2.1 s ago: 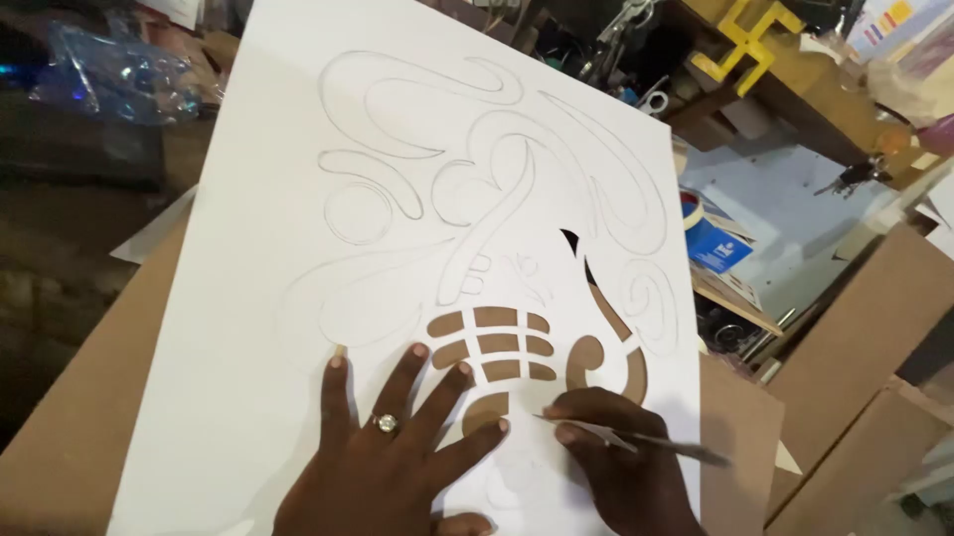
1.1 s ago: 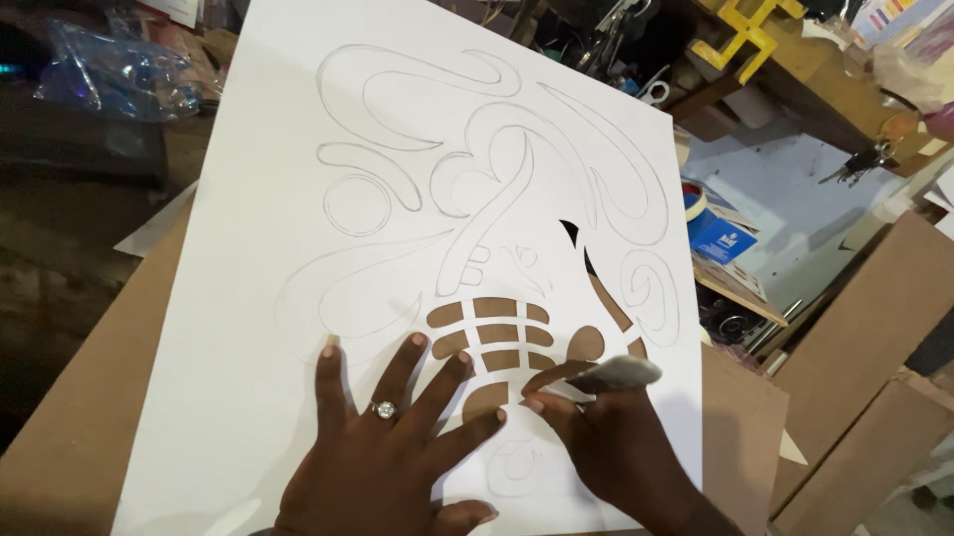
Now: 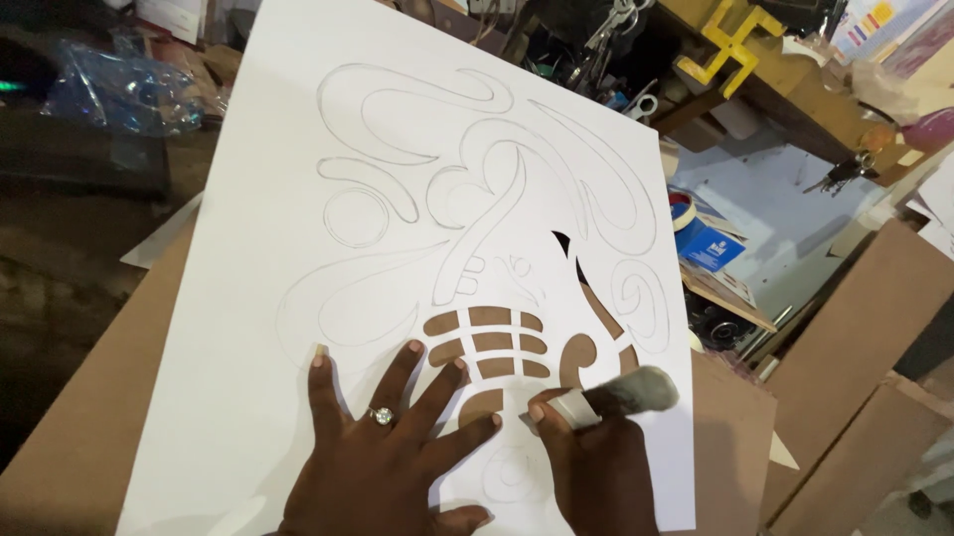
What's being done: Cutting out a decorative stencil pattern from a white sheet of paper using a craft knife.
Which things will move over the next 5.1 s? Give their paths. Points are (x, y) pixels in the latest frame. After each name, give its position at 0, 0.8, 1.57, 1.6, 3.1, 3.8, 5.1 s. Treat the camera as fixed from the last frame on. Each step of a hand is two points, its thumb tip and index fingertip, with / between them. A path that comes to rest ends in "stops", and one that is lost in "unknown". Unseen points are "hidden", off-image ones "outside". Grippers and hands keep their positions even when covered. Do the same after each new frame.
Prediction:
white stencil paper sheet: (426, 283) (430, 281) (431, 282) (430, 282) (429, 283) (466, 274) (463, 274)
craft knife with taped grip: (604, 400) (610, 421) (613, 449) (613, 451) (600, 468) (616, 384) (589, 361)
left hand: (484, 525)/(487, 423) (483, 524)/(490, 421) (487, 520)/(486, 422) (487, 520)/(486, 422) (488, 521)/(490, 417) (450, 514)/(488, 418) (447, 508)/(482, 414)
right hand: (532, 401)/(541, 408) (538, 407)/(542, 422) (545, 420)/(541, 437) (545, 421)/(541, 437) (537, 437)/(537, 448) (545, 393)/(545, 383) (535, 379)/(533, 378)

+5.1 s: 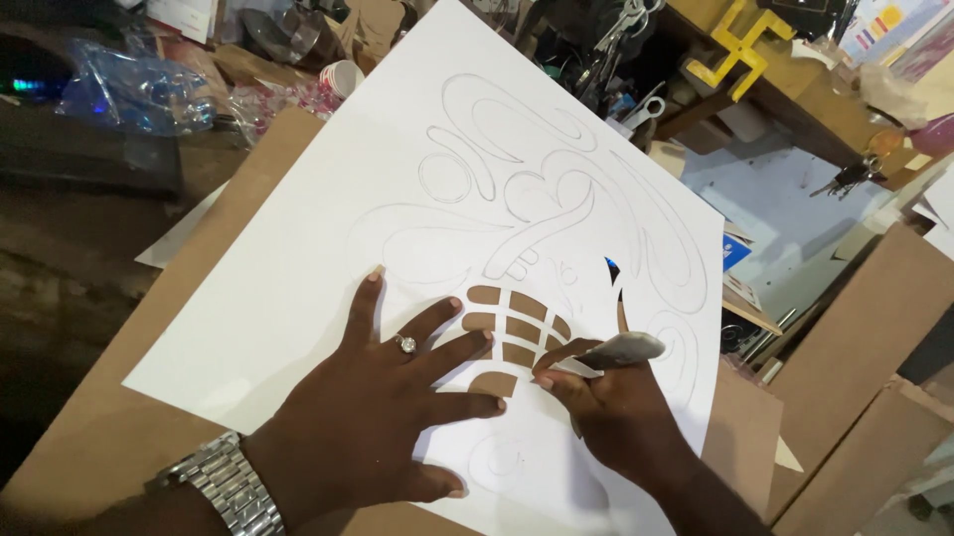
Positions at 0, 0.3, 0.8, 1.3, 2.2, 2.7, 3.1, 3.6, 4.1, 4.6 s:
white stencil paper sheet: (474, 271) (474, 271) (474, 270) (475, 270) (472, 269) (472, 268) (434, 279) (429, 278) (423, 280) (421, 279)
craft knife with taped grip: (599, 357) (604, 358) (615, 361) (624, 370) (629, 396) (633, 412) (672, 416) (647, 422) (635, 403) (635, 409)
left hand: (458, 501)/(493, 409) (459, 505)/(493, 409) (458, 502)/(494, 408) (457, 501)/(493, 409) (455, 500)/(490, 408) (457, 496)/(490, 406) (495, 512)/(494, 407) (499, 509)/(492, 404) (509, 504)/(507, 397) (508, 496)/(509, 390)
right hand: (545, 375)/(543, 374) (542, 373)/(553, 388) (547, 384)/(557, 378) (556, 380)/(571, 386) (562, 392)/(570, 404) (562, 401)/(567, 420) (605, 393)/(604, 393) (576, 402)/(578, 404) (565, 392)/(577, 414) (565, 395)/(567, 415)

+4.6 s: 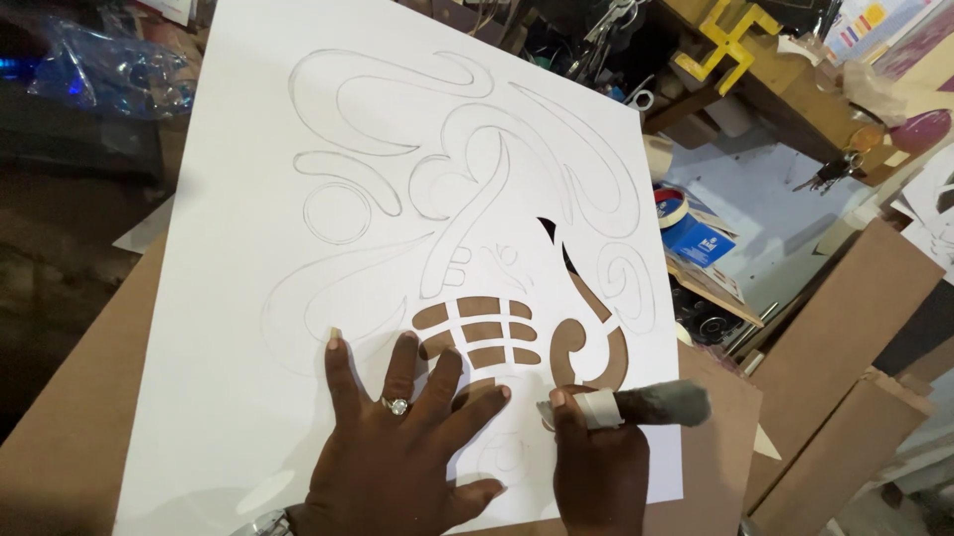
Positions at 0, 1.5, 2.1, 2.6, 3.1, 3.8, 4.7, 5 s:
craft knife with taped grip: (623, 406) (624, 451) (619, 465) (615, 476) (652, 481) (589, 490) (585, 480) (581, 482)
small curved white paper cutout: hidden hidden hidden (491, 396) (482, 457) hidden hidden hidden
left hand: (497, 492)/(500, 387) (500, 494)/(500, 389) (499, 490)/(498, 385) (496, 493)/(478, 398) (469, 507)/(480, 471) (470, 488)/(469, 419) stops
right hand: (555, 392)/(556, 412) (560, 418)/(550, 428) unknown

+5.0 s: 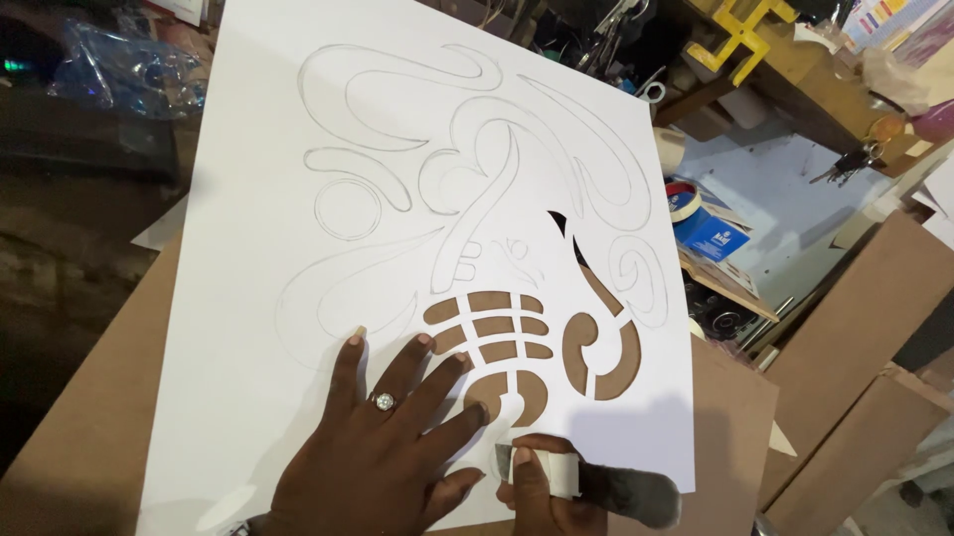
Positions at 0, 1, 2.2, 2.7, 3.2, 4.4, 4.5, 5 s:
craft knife with taped grip: (586, 479) (580, 487) (575, 503) (563, 511) (611, 491) (602, 477) stops
left hand: (476, 483)/(471, 413) (473, 484)/(472, 413) (471, 490)/(472, 418) (470, 490)/(470, 417) (471, 520)/(480, 438) (471, 529)/(478, 447) stops
right hand: (529, 449)/(536, 440) (516, 457)/(528, 448) (518, 492)/(518, 474) (540, 505)/(531, 491) (531, 489)/(543, 471) (539, 445)/(547, 444) (540, 445)/(552, 441) (534, 453)/(532, 455)

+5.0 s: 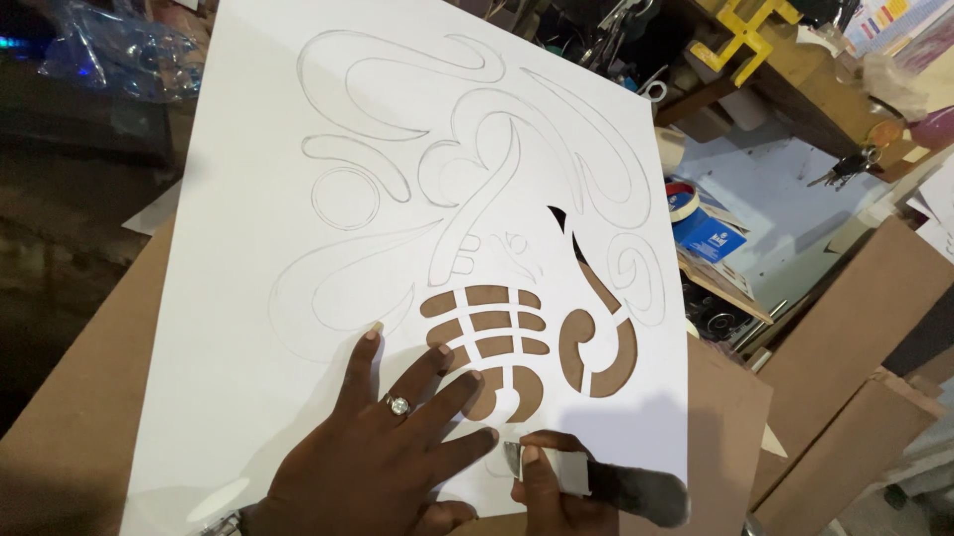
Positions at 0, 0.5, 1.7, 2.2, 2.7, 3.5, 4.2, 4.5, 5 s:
white stencil paper sheet: (420, 262) (420, 259) (579, 272) (579, 271) (572, 271) stops
craft knife with taped grip: (596, 479) (592, 480) hidden (599, 419) (592, 416) (583, 412) (578, 410) (576, 410) (586, 414)
left hand: (471, 524)/(480, 440) (471, 524)/(482, 438) (453, 381)/(487, 319) (464, 417)/(489, 319) (462, 418)/(485, 320) stops
right hand: (534, 449)/(531, 451) (533, 451)/(548, 431) unknown

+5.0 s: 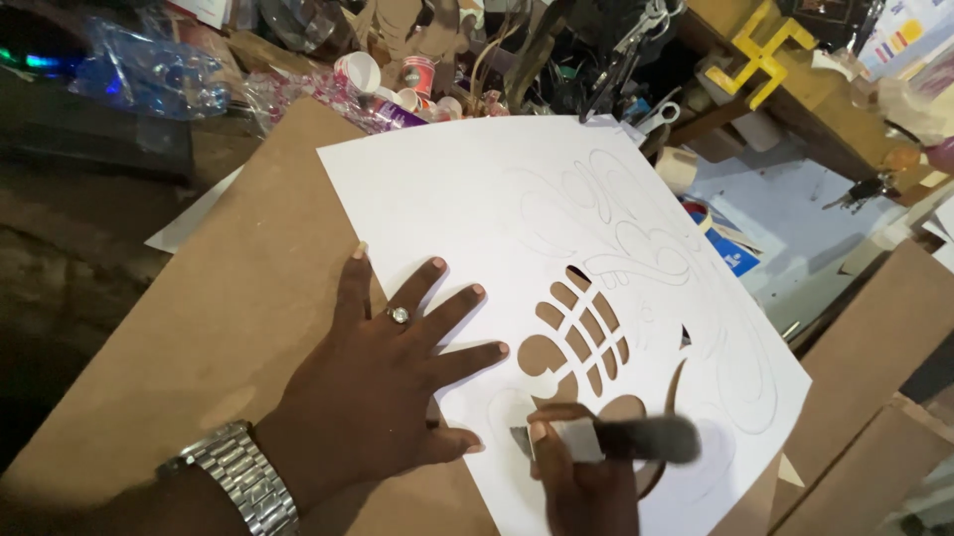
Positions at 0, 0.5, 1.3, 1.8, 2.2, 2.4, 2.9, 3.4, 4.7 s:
white stencil paper sheet: (584, 296) (583, 298) (582, 298) (581, 296) (581, 296) (583, 297) (632, 344) (660, 396) (647, 398)
craft knife with taped grip: (604, 439) (588, 436) (576, 430) (573, 432) (574, 440) (582, 450) (606, 452) (631, 455) (579, 410)
left hand: (473, 450)/(495, 348) (472, 453)/(494, 348) (472, 454)/(495, 349) (470, 454)/(494, 348) (469, 451)/(495, 347) (470, 452)/(495, 349) (479, 379)/(515, 304) (455, 445)/(466, 380) (441, 441)/(456, 377)
right hand: (532, 432)/(530, 426) (521, 409)/(523, 406) (511, 426)/(513, 415) (511, 441)/(510, 423) (515, 448)/(514, 421) (523, 458)/(521, 433) unknown

